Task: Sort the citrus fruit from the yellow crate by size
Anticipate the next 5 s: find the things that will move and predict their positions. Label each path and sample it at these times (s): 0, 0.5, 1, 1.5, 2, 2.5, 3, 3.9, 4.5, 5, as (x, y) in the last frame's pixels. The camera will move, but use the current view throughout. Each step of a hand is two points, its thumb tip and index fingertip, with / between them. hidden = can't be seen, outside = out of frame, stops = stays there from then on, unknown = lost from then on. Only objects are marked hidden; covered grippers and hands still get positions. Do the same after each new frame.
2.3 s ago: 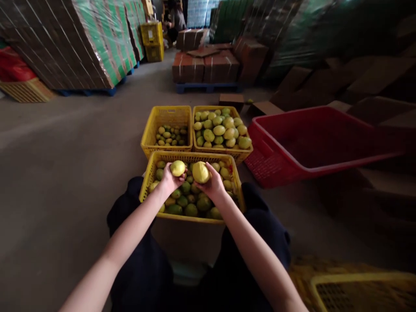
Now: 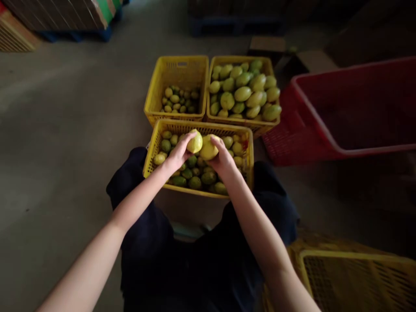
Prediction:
small yellow lemon: (194, 142) (190, 135) (196, 152) (184, 141) (181, 139) (188, 135) (202, 147) (193, 132) (184, 144) (177, 143)
large yellow-green lemon: (208, 148) (211, 144) (214, 153) (214, 148) (218, 145) (215, 142) (225, 140) (219, 143) (222, 155) (217, 148)
left hand: (193, 132)/(195, 134) (183, 129)/(189, 123) (192, 139)/(194, 143) (180, 130)/(187, 131) (177, 132)/(185, 128) (185, 125)/(187, 124) (207, 152)/(209, 139) (186, 126)/(195, 121) (185, 131)/(187, 127) (178, 130)/(184, 127)
right hand: (210, 137)/(209, 138) (217, 136)/(213, 135) (223, 138)/(218, 141) (220, 132)/(212, 138) (224, 136)/(219, 138) (213, 137)/(220, 132) (217, 145)/(230, 128) (220, 144)/(224, 135) (234, 134)/(218, 141) (227, 136)/(216, 136)

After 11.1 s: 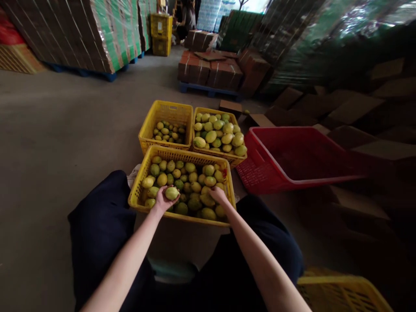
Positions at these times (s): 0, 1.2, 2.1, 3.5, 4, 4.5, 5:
green lemon: (172, 193) (174, 148) (181, 157) (176, 163) (178, 167) (174, 163) (175, 166)
large round yellow lemon: hidden (204, 158) (207, 164) (204, 177) stops
left hand: (168, 187)/(171, 185) (170, 142)/(177, 147) (174, 142)/(182, 147) (176, 154)/(180, 155) (180, 156)/(184, 157) (174, 155)/(177, 153) (176, 159)/(180, 156)
right hand: (208, 188)/(208, 190) (203, 159)/(203, 153) (196, 166)/(205, 156) (206, 166)/(202, 166) stops

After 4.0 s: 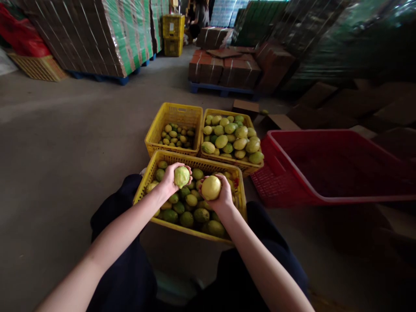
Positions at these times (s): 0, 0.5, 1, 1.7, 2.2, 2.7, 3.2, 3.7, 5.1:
green lemon: (181, 177) (177, 172) (179, 175) (179, 164) (176, 170) (171, 173) (182, 172) (185, 174) (176, 173)
large round yellow lemon: (211, 187) (212, 187) (212, 187) (207, 177) (208, 178) (206, 181) (205, 180) (209, 181) (197, 175)
left hand: (183, 164)/(188, 167) (177, 163)/(181, 160) (180, 167)/(184, 163) (175, 153)/(181, 157) (174, 162)/(178, 164) (169, 164)/(172, 166) (180, 162)/(185, 166) (183, 163)/(188, 164) (176, 158)/(179, 159)
right hand: (214, 175)/(209, 176) (215, 174)/(210, 175) (216, 174)/(211, 174) (213, 171)/(208, 168) (213, 172)/(208, 169) (210, 174)/(206, 172) (209, 174)/(206, 172) (213, 172)/(208, 170) (195, 188)/(201, 166)

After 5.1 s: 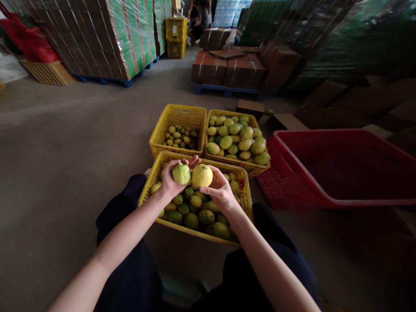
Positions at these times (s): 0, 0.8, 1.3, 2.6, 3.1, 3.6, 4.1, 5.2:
green lemon: (181, 174) (185, 179) (190, 188) (211, 187) (203, 185) (206, 183) (210, 182) (211, 184)
large round yellow lemon: (202, 176) (204, 175) (199, 175) (194, 193) (184, 182) (183, 176) hidden hidden
left hand: (181, 160)/(184, 160) (185, 166)/(192, 164) (190, 172)/(192, 172) (191, 171)/(203, 180) (181, 171)/(185, 167) (176, 163)/(181, 158) unknown
right hand: (200, 189)/(206, 167) (194, 186)/(208, 168) (177, 200)/(192, 168) (220, 178)/(205, 179) (210, 176)/(199, 177) (206, 175)/(206, 175) (215, 167)/(210, 172) (215, 177)/(208, 176)

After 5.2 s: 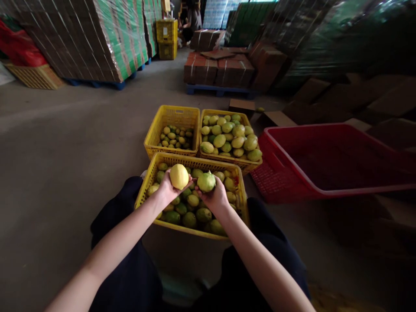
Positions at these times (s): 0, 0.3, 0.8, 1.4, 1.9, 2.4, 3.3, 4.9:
green lemon: (206, 182) (206, 185) (209, 190) (203, 178) (209, 178) (205, 181) (205, 176) (207, 187)
large round yellow lemon: hidden (178, 179) (185, 186) (179, 173) (178, 169) (182, 171) (187, 169) (180, 181)
right hand: (210, 175)/(203, 175) (210, 171)/(202, 175) (212, 176)/(206, 182) (211, 173)/(205, 168) (212, 167)/(203, 173) (208, 169)/(204, 174) (199, 177)/(203, 174) (212, 168)/(205, 178)

